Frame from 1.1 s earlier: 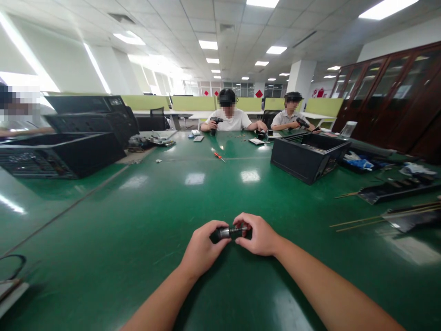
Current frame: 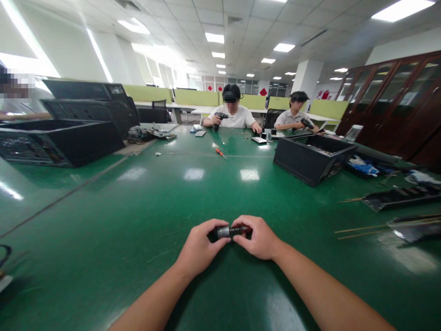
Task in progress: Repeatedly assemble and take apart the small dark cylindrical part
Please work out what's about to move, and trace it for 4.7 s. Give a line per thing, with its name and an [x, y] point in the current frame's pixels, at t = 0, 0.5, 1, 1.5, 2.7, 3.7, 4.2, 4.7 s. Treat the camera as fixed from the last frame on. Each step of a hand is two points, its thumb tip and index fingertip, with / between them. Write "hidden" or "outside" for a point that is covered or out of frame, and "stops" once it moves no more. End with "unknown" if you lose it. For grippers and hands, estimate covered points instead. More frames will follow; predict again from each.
left hand: [227, 238]/[230, 228] [227, 239]/[229, 227] [227, 238]/[229, 228] [227, 239]/[229, 228] [226, 238]/[228, 227] [225, 235]/[227, 223] stops
right hand: [236, 240]/[231, 231] [235, 236]/[234, 233] [236, 239]/[234, 234] [236, 237]/[236, 234] [238, 236]/[238, 233] [239, 233]/[241, 232] stops

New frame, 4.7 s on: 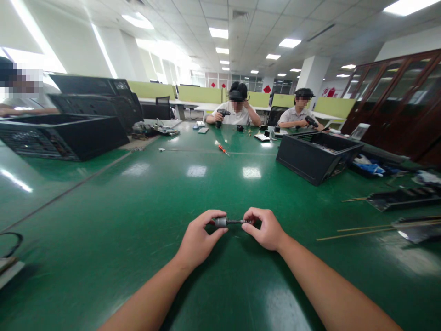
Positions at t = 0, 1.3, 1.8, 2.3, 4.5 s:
small dark cylindrical part with metal collar and shaft: [227, 222] [172, 212] hidden hidden [147, 228]
left hand: [224, 228]/[226, 216] [179, 216]/[179, 209] unknown
right hand: [244, 226]/[245, 226] [248, 209]/[248, 217] [245, 216]/[246, 215] [246, 221]/[240, 224] [230, 239]/[225, 226]

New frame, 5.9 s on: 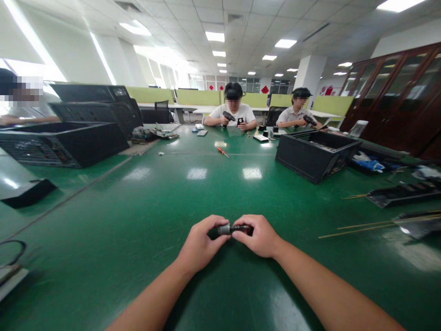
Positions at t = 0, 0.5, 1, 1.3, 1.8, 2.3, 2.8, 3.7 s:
right hand: [234, 235]/[234, 232] [234, 230]/[232, 231] [235, 230]/[233, 230] [235, 230]/[233, 231] [236, 230]/[234, 230] [236, 229]/[235, 229] [237, 227]/[236, 228] [240, 225]/[239, 226]

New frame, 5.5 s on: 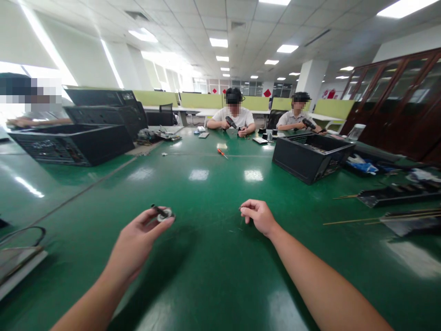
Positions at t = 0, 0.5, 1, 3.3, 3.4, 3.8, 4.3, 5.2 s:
small dark cylindrical part with metal collar and shaft: [163, 213] hidden hidden hidden [162, 219] [221, 222] stops
right hand: [241, 209]/[241, 211] [238, 213]/[238, 213] [236, 215]/[228, 220] [242, 208]/[232, 213] [241, 209]/[232, 213] [232, 228]/[228, 211] [232, 231]/[227, 217] [227, 228]/[226, 225]

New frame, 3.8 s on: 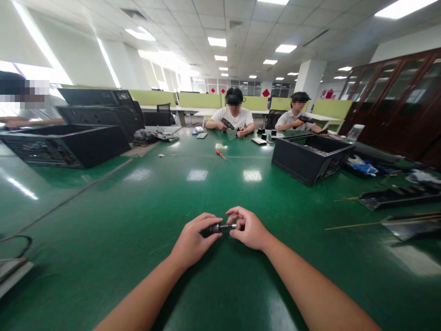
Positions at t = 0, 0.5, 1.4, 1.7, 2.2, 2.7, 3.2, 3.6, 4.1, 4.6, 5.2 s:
right hand: [232, 234]/[227, 217] [231, 238]/[227, 223] [226, 235]/[225, 232] [227, 232]/[226, 232] [228, 233]/[227, 233] [229, 232]/[228, 234] [229, 233]/[228, 234] [230, 232]/[229, 234] [231, 231]/[231, 232] stops

